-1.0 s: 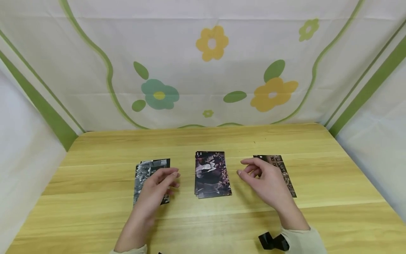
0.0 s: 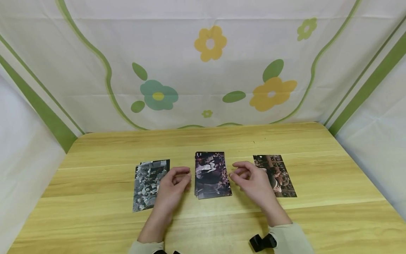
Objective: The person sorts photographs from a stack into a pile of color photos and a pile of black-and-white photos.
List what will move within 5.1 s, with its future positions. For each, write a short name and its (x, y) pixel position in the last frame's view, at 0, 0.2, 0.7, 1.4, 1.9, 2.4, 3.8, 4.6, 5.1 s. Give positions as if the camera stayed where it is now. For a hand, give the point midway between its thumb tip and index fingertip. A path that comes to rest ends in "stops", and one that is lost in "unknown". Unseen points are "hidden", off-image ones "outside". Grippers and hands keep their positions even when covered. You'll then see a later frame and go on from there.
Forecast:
left hand: (190, 174) (193, 177) (195, 181) (198, 183) (198, 183) (198, 183) (199, 180) stops
right hand: (232, 172) (232, 172) (230, 176) (227, 178) (225, 179) stops

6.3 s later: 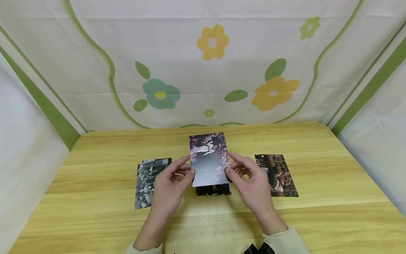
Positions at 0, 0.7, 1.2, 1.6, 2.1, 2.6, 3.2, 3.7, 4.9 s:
purple-toned photo of a figure in white: (210, 159) (247, 161) (283, 162) (280, 162) (281, 165) (275, 175) stops
left hand: (192, 165) (232, 167) (267, 168) (268, 169) (270, 171) (266, 178) (253, 173) (207, 170) (192, 170)
right hand: (227, 163) (265, 166) (302, 166) (302, 167) (303, 170) (296, 180) (294, 175) (247, 165) (235, 170)

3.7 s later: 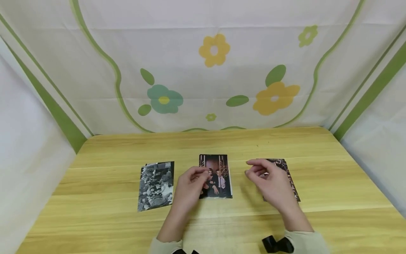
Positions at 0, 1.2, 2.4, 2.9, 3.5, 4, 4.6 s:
color photo of two seated people: (215, 176) (215, 176) (213, 175) (212, 175) (213, 174) (212, 174) (211, 168)
left hand: (209, 173) (194, 173) (203, 179) (202, 179) (202, 178) (199, 175) (197, 170)
right hand: (248, 169) (236, 173) (226, 180) (225, 180) (225, 180) (225, 180) (225, 172)

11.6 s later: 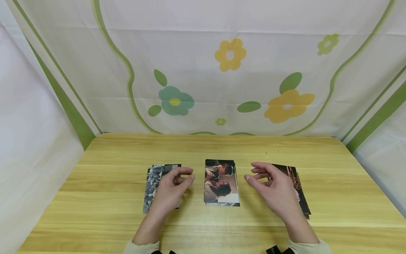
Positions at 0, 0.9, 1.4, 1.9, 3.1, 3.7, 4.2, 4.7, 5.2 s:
color close-up photo of a couple: (221, 181) (221, 181) (221, 181) (221, 180) (221, 181) (222, 181) (221, 182) (220, 172) (221, 167)
left hand: (193, 175) (205, 182) (208, 187) (210, 187) (208, 181) (208, 183) (206, 181) (203, 176) (202, 171)
right hand: (249, 171) (238, 183) (236, 187) (234, 188) (235, 187) (234, 187) (235, 185) (237, 175) (240, 173)

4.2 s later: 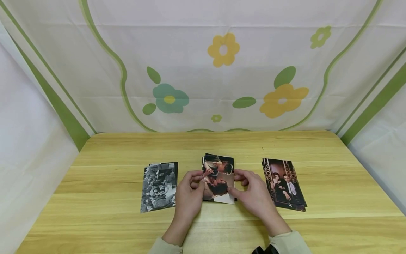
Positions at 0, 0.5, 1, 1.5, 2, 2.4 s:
color close-up photo of a couple: (218, 179) (217, 169) (218, 164) (218, 164) (218, 164) hidden
left hand: (204, 178) (200, 173) (199, 168) stops
right hand: (232, 181) (234, 171) stops

